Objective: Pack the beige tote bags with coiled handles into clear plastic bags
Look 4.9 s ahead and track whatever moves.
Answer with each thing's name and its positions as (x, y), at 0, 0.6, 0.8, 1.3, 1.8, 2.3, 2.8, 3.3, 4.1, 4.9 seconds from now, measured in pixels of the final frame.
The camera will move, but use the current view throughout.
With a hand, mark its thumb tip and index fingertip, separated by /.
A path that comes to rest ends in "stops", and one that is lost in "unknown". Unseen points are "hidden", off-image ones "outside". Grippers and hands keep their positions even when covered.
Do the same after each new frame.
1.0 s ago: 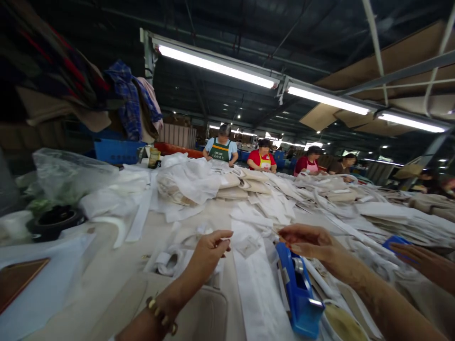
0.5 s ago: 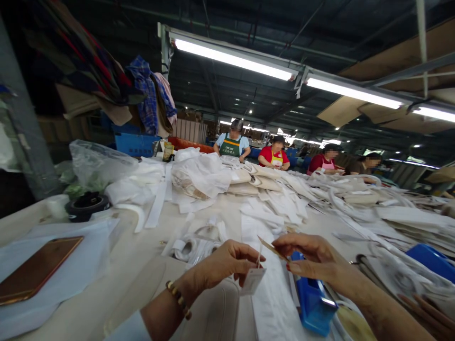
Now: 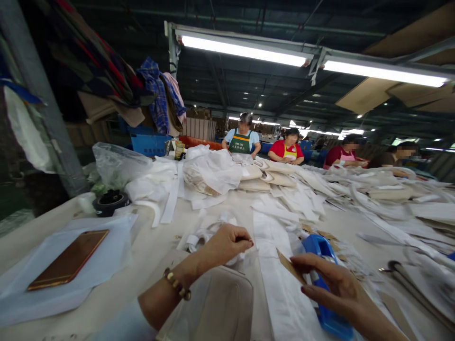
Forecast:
beige tote bag with coiled handles: (210, 301) (210, 301) (210, 301) (210, 301) (210, 301) (210, 301) (210, 301) (210, 301) (213, 280) (215, 285)
white hang tag with string: (250, 265) (271, 263) (268, 266) (269, 263) (262, 277) (260, 260) (261, 283) (257, 243) (249, 246) (248, 241)
brown cardboard hang tag: (290, 266) (273, 265) (268, 267) (279, 267) (272, 275) (264, 259) (265, 285) (260, 244) (252, 246) (252, 241)
left hand: (251, 246)/(251, 253) (269, 228)/(266, 236) (275, 230)/(274, 238) (275, 225)/(276, 232) (261, 221)/(270, 229) (264, 237)/(265, 236) (243, 224)/(250, 226) (236, 222)/(231, 226) (228, 228)/(226, 230) (226, 227)/(227, 230)
right hand: (301, 286)/(290, 262) (275, 282)/(273, 257) (270, 284)/(264, 254) (265, 273)/(263, 254) (265, 283)/(260, 267) (277, 270)/(274, 253) (255, 227)/(249, 237) (246, 216)/(245, 222) (230, 230)/(233, 232) (229, 228)/(232, 229)

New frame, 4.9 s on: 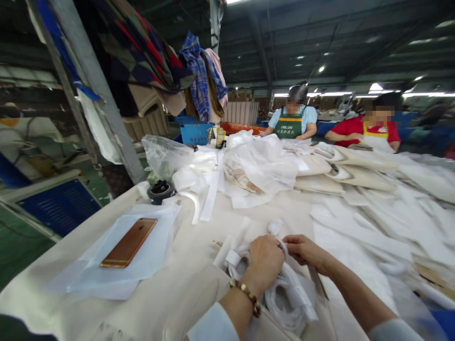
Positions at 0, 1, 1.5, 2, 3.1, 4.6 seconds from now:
beige tote bag with coiled handles: (259, 327) (258, 333) (258, 333) (258, 333) (258, 333) (243, 340)
white hang tag with string: (314, 280) (291, 248) (285, 242) (281, 235) (307, 236) hidden
brown cardboard hang tag: (321, 284) (294, 251) hidden hidden (309, 240) hidden
left hand: (276, 245)/(277, 248) (276, 234)/(275, 238) (271, 241)/(272, 229) (277, 236)/(274, 223) (295, 245)/(300, 226) (231, 260)/(230, 236)
right hand: (281, 249)/(285, 251) (293, 243)/(291, 239) (287, 244)/(284, 239) (285, 236)/(283, 241) (296, 242)/(291, 241) outside/(318, 311)

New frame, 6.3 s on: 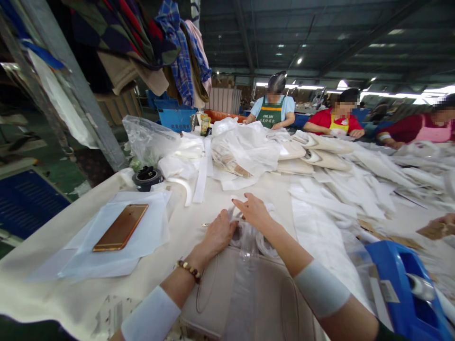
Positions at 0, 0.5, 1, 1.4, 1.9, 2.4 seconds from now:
beige tote bag with coiled handles: (242, 279) (257, 292) (257, 289) (247, 287) (242, 282) (247, 293)
left hand: (235, 222)/(231, 219) (264, 240)/(268, 230) (288, 236)/(275, 226) (284, 231)/(275, 224) (284, 239)/(277, 233) (282, 241)/(275, 230)
right hand: (236, 204)/(240, 201) (268, 222)/(269, 223) (271, 211)/(273, 219) (266, 210)/(267, 214) (270, 213)/(272, 215) unknown

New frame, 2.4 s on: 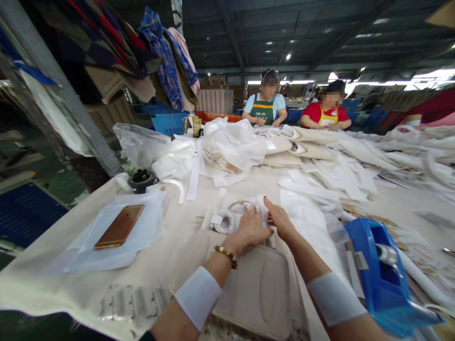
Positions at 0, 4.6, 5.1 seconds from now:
beige tote bag with coiled handles: (235, 273) (236, 249) (236, 249)
curved white foam sheet: hidden (328, 174) (315, 206)

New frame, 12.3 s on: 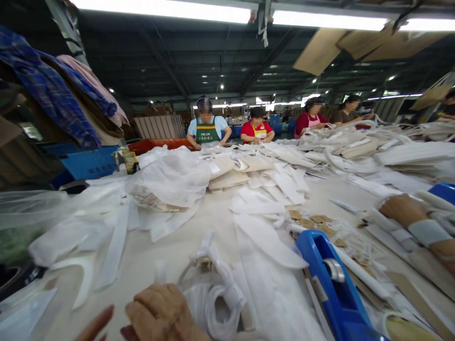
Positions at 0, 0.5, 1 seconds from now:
beige tote bag with coiled handles: (203, 317) (206, 258) hidden
curved white foam sheet: (269, 242) (256, 228) (181, 241)
right hand: (117, 337)/(132, 318) (413, 178)/(397, 195) unknown

